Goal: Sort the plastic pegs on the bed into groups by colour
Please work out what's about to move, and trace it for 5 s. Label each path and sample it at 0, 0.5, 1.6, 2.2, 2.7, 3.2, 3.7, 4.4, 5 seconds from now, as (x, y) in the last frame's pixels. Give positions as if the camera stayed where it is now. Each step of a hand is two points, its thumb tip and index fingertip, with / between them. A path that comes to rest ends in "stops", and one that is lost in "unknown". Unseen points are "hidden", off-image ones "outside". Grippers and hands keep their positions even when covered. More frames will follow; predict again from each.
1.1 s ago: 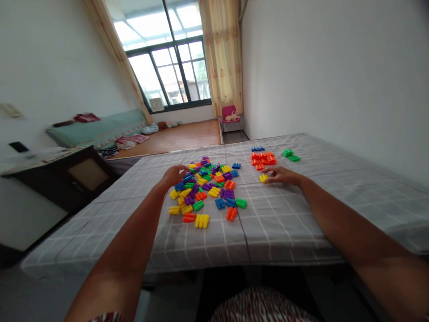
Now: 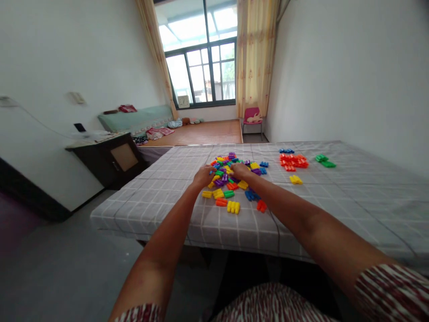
yellow plastic peg: (229, 171) (278, 160) (291, 177) stops
yellow plastic peg: (255, 166) (255, 166) (255, 166) (256, 164) (273, 169) (294, 174) (314, 179) (310, 176) (308, 182)
left hand: (213, 173)/(216, 171) (208, 166)/(212, 164) (224, 177)/(222, 165) (253, 165)/(255, 164) (268, 169)/(272, 167) (264, 177)/(268, 177) (291, 184)/(293, 174) (294, 180)/(292, 172) (275, 171)/(275, 166)
right hand: (229, 174)/(231, 172) (276, 163)/(279, 161) (261, 180)/(258, 180) (274, 172)/(272, 172) (277, 168)/(274, 165) unknown

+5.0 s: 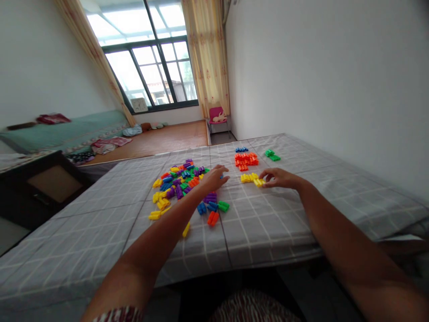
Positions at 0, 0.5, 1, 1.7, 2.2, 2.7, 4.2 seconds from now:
left hand: (229, 178)/(229, 172) (167, 179)/(169, 175) (171, 188)/(172, 184) (166, 190)/(167, 183) (163, 188)/(166, 185) (161, 188)/(165, 186) (165, 187)/(167, 192)
right hand: (264, 187)/(261, 181) (254, 190)/(254, 184) (215, 194)/(216, 194) (195, 186)/(192, 187) (198, 186)/(196, 183) (203, 180)/(205, 180) (188, 181)/(187, 177)

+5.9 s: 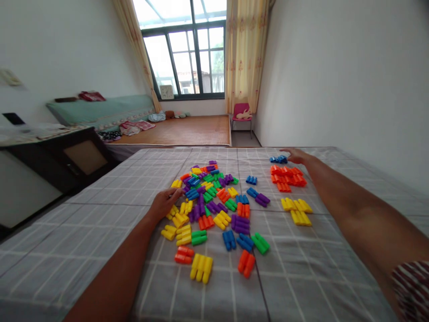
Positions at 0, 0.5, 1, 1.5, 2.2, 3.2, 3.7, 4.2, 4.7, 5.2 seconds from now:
blue plastic peg: (251, 180) (251, 180) (252, 177) (289, 151) (292, 160) stops
blue plastic peg: hidden hidden hidden hidden hidden (194, 180) (225, 181) (276, 150) (275, 158) (273, 158)
right hand: (289, 159)/(280, 152) (252, 172)/(253, 171) (254, 179)/(250, 174) (291, 155)/(288, 151) (297, 163)/(288, 158) (201, 184)/(199, 177) (232, 183)/(222, 176) (278, 155)/(275, 149) (276, 161)/(273, 155) (234, 169)/(229, 167)

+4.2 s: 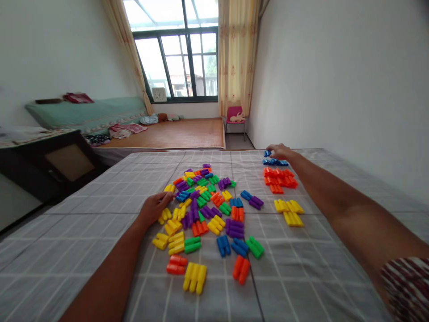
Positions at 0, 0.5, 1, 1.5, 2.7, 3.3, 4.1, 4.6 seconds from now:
blue plastic peg: (182, 196) (182, 196) (182, 196) (183, 199) (284, 161) (279, 163) (280, 167) (280, 167)
right hand: (271, 157)/(267, 152) (269, 164)/(266, 158) (228, 172)/(223, 170) (184, 205)/(178, 197) (283, 157)/(283, 160) (278, 157)/(277, 160) (241, 197)/(244, 192) (236, 210)/(236, 201)

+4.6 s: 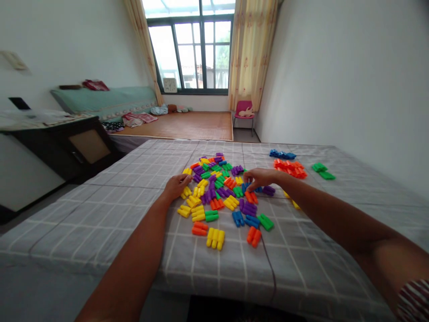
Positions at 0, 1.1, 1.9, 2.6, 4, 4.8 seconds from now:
blue plastic peg: (247, 187) (291, 153) (290, 152) (296, 153) hidden hidden
blue plastic peg: (238, 218) (238, 218) (238, 218) (238, 218) (269, 153) (267, 155)
right hand: (247, 192)/(247, 185) (291, 151)/(290, 151) (290, 158)/(284, 152) (252, 194)/(244, 194) (268, 152)/(271, 152) (269, 159)/(262, 153)

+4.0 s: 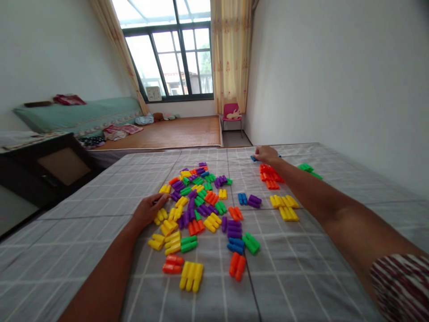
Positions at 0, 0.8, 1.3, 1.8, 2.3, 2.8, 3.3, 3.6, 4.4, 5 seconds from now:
blue plastic peg: (243, 199) (243, 199) (243, 199) (244, 199) (243, 182) (248, 159) (253, 161) (251, 159) (252, 157) (252, 166)
right hand: (253, 158)/(256, 156) (255, 164)/(248, 158) (243, 174)/(236, 171) (249, 203)/(240, 200) (245, 188)/(238, 181) (250, 165)/(244, 158) (256, 165)/(248, 157) (254, 164)/(247, 157) (251, 163)/(249, 155) (242, 254)/(231, 257)

